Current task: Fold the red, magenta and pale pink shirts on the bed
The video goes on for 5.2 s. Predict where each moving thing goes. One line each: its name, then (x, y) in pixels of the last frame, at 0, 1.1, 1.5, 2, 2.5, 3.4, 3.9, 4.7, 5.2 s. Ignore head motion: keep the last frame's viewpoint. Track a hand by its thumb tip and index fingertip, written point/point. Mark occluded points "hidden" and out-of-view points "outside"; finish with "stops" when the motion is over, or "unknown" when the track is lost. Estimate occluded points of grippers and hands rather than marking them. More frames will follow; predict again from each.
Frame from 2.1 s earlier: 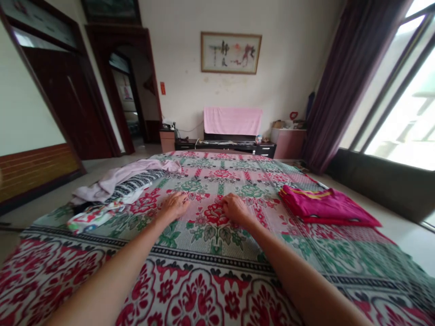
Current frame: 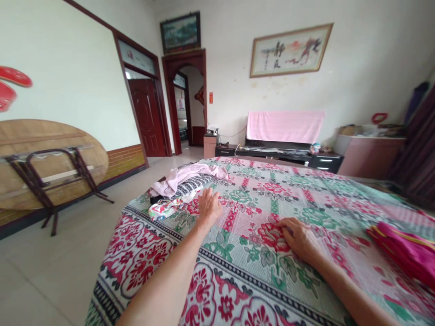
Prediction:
pale pink shirt: (188, 173) (189, 173) (191, 181) (209, 199) (224, 206) (229, 208) (241, 211) (265, 226) (264, 225)
left hand: (217, 201)/(218, 195) (181, 189)/(185, 185) (212, 196)/(217, 194) (250, 224)/(253, 228) (227, 202)/(230, 198) (215, 199)/(215, 198) unknown
right hand: (284, 228)/(276, 228) (284, 228)/(277, 228) (285, 229)/(277, 228) (284, 229)/(277, 229) (285, 228)/(277, 228) (264, 236)/(256, 226) (292, 216)/(286, 214) (319, 219)/(313, 214) (330, 223)/(321, 214)

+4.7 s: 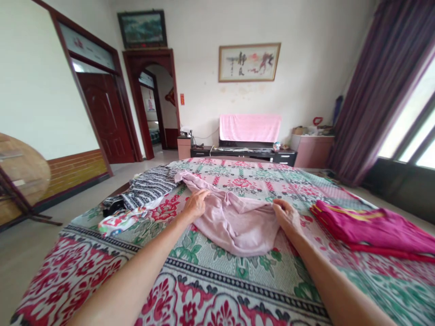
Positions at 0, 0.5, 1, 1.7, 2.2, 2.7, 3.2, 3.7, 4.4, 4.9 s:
pale pink shirt: (235, 220) (234, 219) (231, 215) (231, 214) (228, 208) (223, 207) stops
left hand: (203, 202)/(212, 193) (198, 202)/(203, 201) (188, 208)/(192, 210) (218, 225)/(222, 221) (223, 200)/(222, 203) (204, 199)/(205, 201) (204, 199)/(206, 202) (203, 198)/(206, 196) (196, 193)/(198, 194) (196, 195)/(198, 195)
right hand: (275, 205)/(272, 202) (284, 207)/(278, 201) (289, 207)/(284, 201) (287, 207)/(281, 201) (279, 204)/(273, 200) (279, 204)/(270, 198) (276, 201)/(272, 200) (276, 198)/(273, 199) stops

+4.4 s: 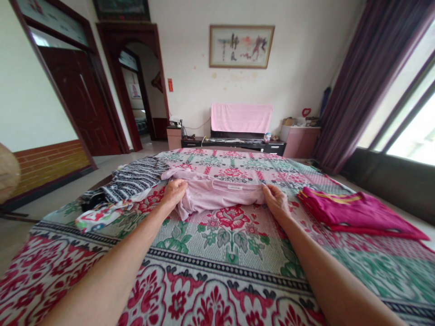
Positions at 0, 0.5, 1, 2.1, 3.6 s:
left hand: (186, 183)/(188, 184) (186, 185)/(188, 185) (196, 187)/(197, 190) unknown
right hand: (263, 185)/(261, 187) (263, 186)/(260, 188) (270, 185)/(268, 183) (236, 212)/(233, 219) (278, 184)/(276, 186)

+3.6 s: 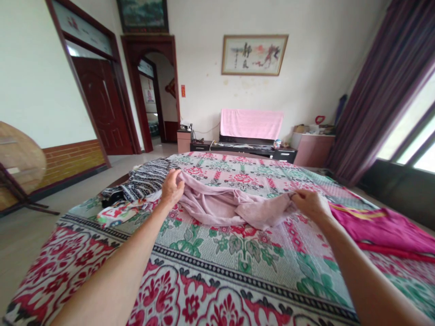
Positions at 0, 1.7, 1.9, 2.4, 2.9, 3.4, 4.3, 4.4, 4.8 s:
pale pink shirt: (230, 205) (237, 204) (237, 208) (227, 214) (228, 212) (233, 204) stops
left hand: (181, 181)/(183, 173) (208, 221)/(211, 223) (210, 226)/(213, 227) (189, 194)/(190, 192) (185, 202)/(188, 199) (187, 186)/(186, 187) (193, 191)/(190, 192) (191, 185)/(187, 186) (191, 182)/(188, 180)
right hand: (293, 194)/(290, 196) (283, 188)/(276, 192) (283, 201)/(276, 205) unknown

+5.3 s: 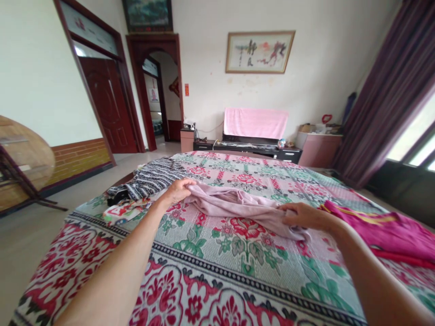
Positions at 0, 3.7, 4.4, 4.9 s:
pale pink shirt: (238, 204) (244, 154) (252, 121) (228, 176)
left hand: (190, 193)/(197, 185) (163, 100)/(164, 95) (134, 25)/(129, 8) (177, 104)/(176, 101)

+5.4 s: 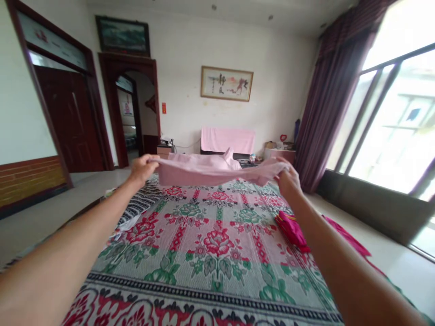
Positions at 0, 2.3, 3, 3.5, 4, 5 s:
pale pink shirt: (214, 169) (210, 212) stops
left hand: (157, 164)/(158, 158) (160, 225)/(158, 229) stops
right hand: (276, 166)/(272, 159) (259, 209)/(264, 211) (263, 217)/(264, 214) unknown

